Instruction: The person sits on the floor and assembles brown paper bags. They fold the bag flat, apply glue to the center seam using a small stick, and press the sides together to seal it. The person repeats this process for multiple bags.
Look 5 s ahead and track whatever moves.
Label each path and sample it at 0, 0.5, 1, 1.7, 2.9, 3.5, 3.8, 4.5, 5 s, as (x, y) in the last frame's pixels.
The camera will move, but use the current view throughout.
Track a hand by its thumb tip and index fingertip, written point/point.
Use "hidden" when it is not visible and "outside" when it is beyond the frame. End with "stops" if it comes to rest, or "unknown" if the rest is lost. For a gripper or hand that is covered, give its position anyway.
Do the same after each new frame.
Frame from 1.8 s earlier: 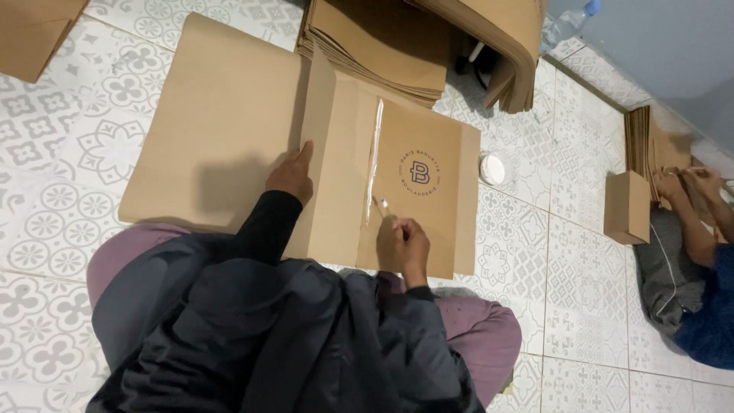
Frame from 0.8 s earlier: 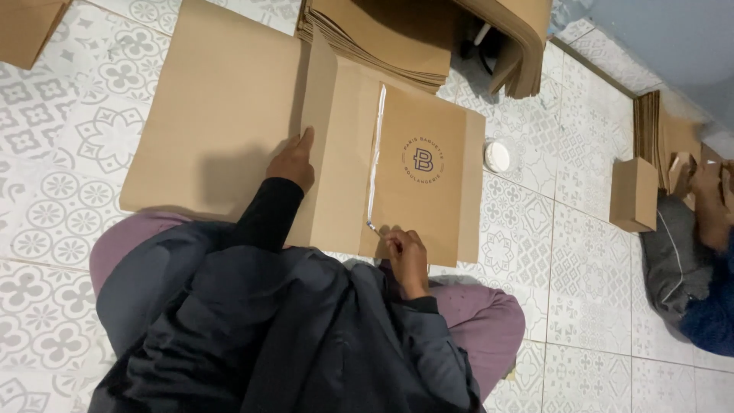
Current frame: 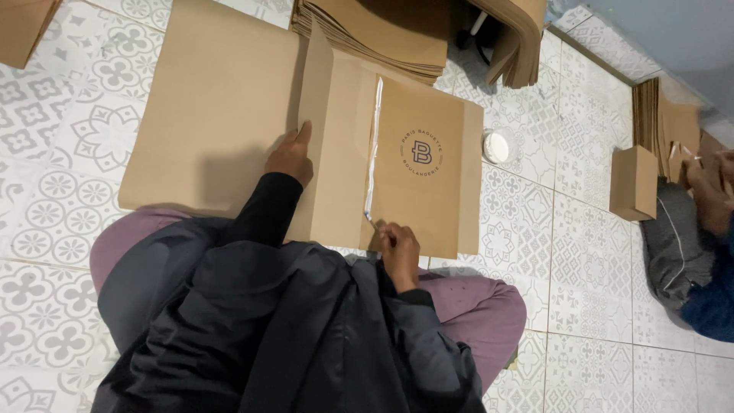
small glue applicator stick: (374, 225) (374, 224) (373, 232) (371, 247) (372, 247) (375, 245) (380, 244) (377, 252) (378, 251)
right hand: (385, 236)/(384, 232) (381, 234)/(379, 231) (381, 242)/(378, 239) (381, 259)/(377, 256) (377, 258)/(378, 256) (380, 258)/(382, 255) (391, 255)/(389, 250) stops

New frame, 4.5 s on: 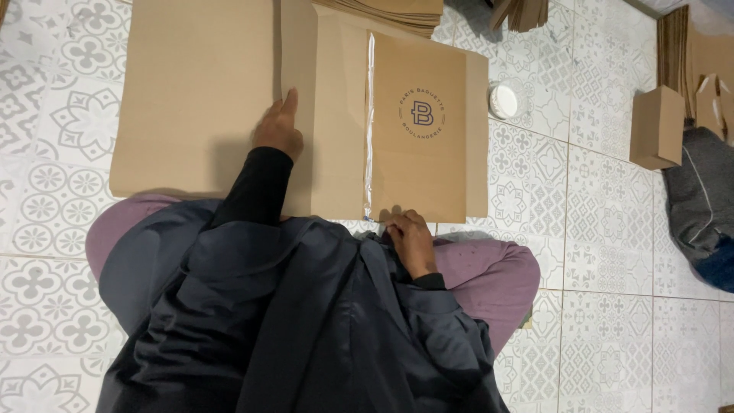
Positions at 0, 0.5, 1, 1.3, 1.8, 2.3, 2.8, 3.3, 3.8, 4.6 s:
brown paper bag with logo: (383, 120) (383, 121) (383, 121) (382, 119) (384, 117) (382, 112) (386, 113) (403, 117) (412, 119) (406, 125)
small glue applicator stick: (378, 221) (380, 221) (381, 193) (383, 217) (380, 152) (381, 107) (414, 172) (513, 134) (504, 112) (507, 112)
left hand: (287, 130)/(292, 91) (289, 130)/(293, 92) (291, 129)/(295, 88) (285, 130)/(288, 68) (300, 124)/(294, 73) (300, 123)/(295, 74) (305, 118)/(298, 73) (312, 128)/(298, 93) (334, 122)/(327, 107) (353, 149)/(338, 122)
right hand: (389, 229)/(388, 225) (391, 226)/(389, 223) (393, 198)/(390, 196) (396, 219)/(389, 216) (393, 160)/(392, 159) (393, 117)/(391, 114) (425, 181)/(424, 176) (510, 151)/(513, 145) (507, 119)/(507, 117) (367, 205)/(363, 201)

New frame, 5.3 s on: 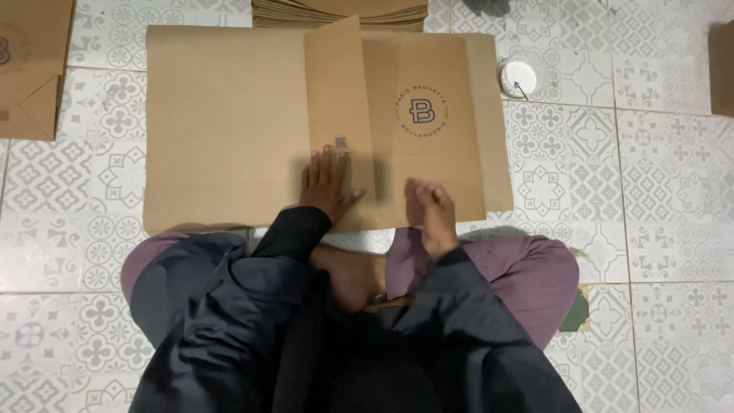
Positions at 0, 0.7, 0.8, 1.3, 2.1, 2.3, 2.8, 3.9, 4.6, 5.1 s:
left hand: (360, 191)/(344, 154) (363, 210)/(349, 160) (363, 212)/(348, 160) (364, 213)/(349, 160) (350, 164)/(340, 136) (352, 141)/(338, 112) (341, 73)/(327, 45) (341, 71)/(323, 47) (339, 66)/(327, 45) (341, 76)/(327, 49)
right hand: (415, 191)/(415, 187) (372, 222)/(376, 171) (372, 223)/(375, 172) (375, 222)/(372, 172) (351, 188)/(355, 160) (348, 192)/(356, 160) (347, 187)/(355, 155) (345, 61)/(354, 37) (347, 68)/(354, 45) (352, 146)/(357, 114)

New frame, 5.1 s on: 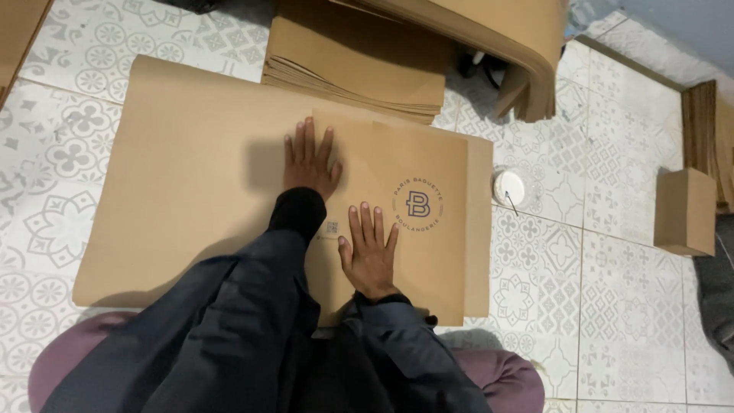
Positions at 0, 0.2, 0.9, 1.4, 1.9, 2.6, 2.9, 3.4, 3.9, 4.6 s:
brown paper bag with logo: (388, 215) (388, 220) (384, 230) (387, 231) (387, 229) (387, 224) (386, 222) (385, 217) (383, 220) (375, 227)
left hand: (340, 160)/(332, 129) (338, 191)/(323, 161) (340, 275)/(314, 237) (340, 276)/(331, 239) (356, 263)/(356, 233) (367, 211)/(365, 184) (368, 200)/(365, 172) (375, 153)/(367, 123) (363, 180)/(357, 148) (305, 282)/(283, 254)
right hand: (340, 239)/(352, 208) (341, 242)/(352, 211) (340, 261)/(352, 229) (344, 334)/(349, 299) (343, 335)/(347, 301) (346, 323)/(347, 298) (347, 321)/(344, 298) (345, 309)/(344, 296) (377, 287)/(369, 274) (446, 296)/(457, 290)

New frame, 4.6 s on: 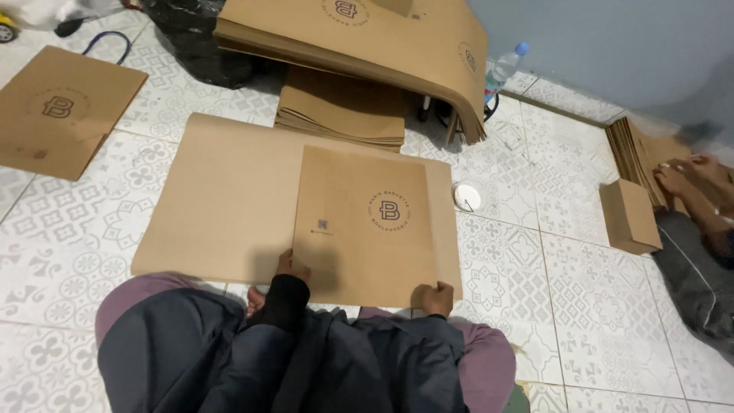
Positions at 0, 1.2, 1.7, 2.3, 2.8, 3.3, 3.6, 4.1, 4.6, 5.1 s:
brown paper bag with logo: (365, 226) (343, 128) (343, 100) (342, 100) (350, 105) stops
brown paper sheet with logo: (252, 206) (252, 206) (252, 206) (252, 206) (252, 206) (252, 206) (309, 213) (306, 210) (328, 210) (307, 206)
left hand: (309, 267)/(292, 248) (259, 151)/(271, 156) (257, 91)/(269, 104) (261, 72)/(270, 95) (327, 240)/(324, 215) (315, 278)/(315, 250) (316, 279)/(316, 250) (318, 258)/(319, 241) (327, 221)/(317, 197) (284, 231)/(273, 214)
right hand: (430, 285)/(440, 282) (395, 185)/(406, 182) (392, 136)/(404, 125) (394, 127)/(410, 125) (412, 241)/(421, 230) (443, 275)/(453, 276) (448, 269)/(448, 267) (404, 257)/(404, 254) (336, 269)/(342, 251) (363, 205)/(376, 186)

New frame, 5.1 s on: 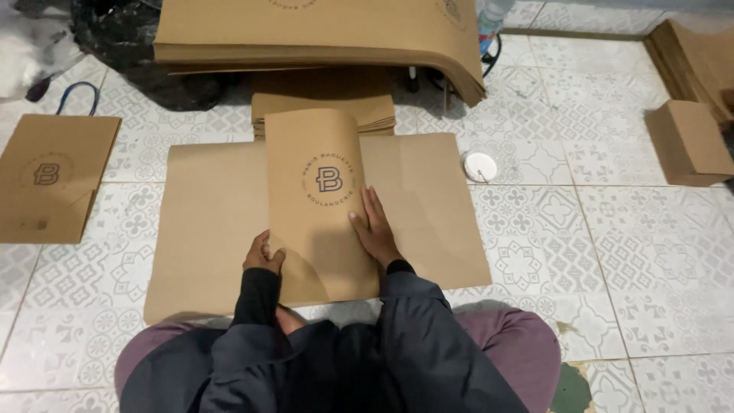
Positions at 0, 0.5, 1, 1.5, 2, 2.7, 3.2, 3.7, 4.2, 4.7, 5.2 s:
brown paper sheet with logo: (310, 212) (304, 221) (300, 222) (298, 223) (299, 222) (304, 221) (303, 218) (318, 220) (334, 223) (342, 222) (343, 224)
left hand: (283, 250)/(268, 234) (275, 253)/(263, 236) (271, 251)/(259, 234) (269, 253)/(256, 235) (272, 253)/(260, 235) (275, 256)/(263, 238) (275, 256)/(262, 237) (313, 235)/(298, 206) (323, 216)/(309, 189) (315, 190)/(303, 155) (313, 192)/(302, 159)
right hand: (350, 213)/(363, 186) (339, 221)/(348, 194) (337, 223)/(347, 197) (334, 225)/(346, 199) (339, 225)/(350, 201) (342, 225)/(349, 202) (343, 234)/(354, 205) (357, 246)/(369, 214) (369, 183)/(378, 159) (363, 182)/(371, 158) (362, 182)/(372, 161)

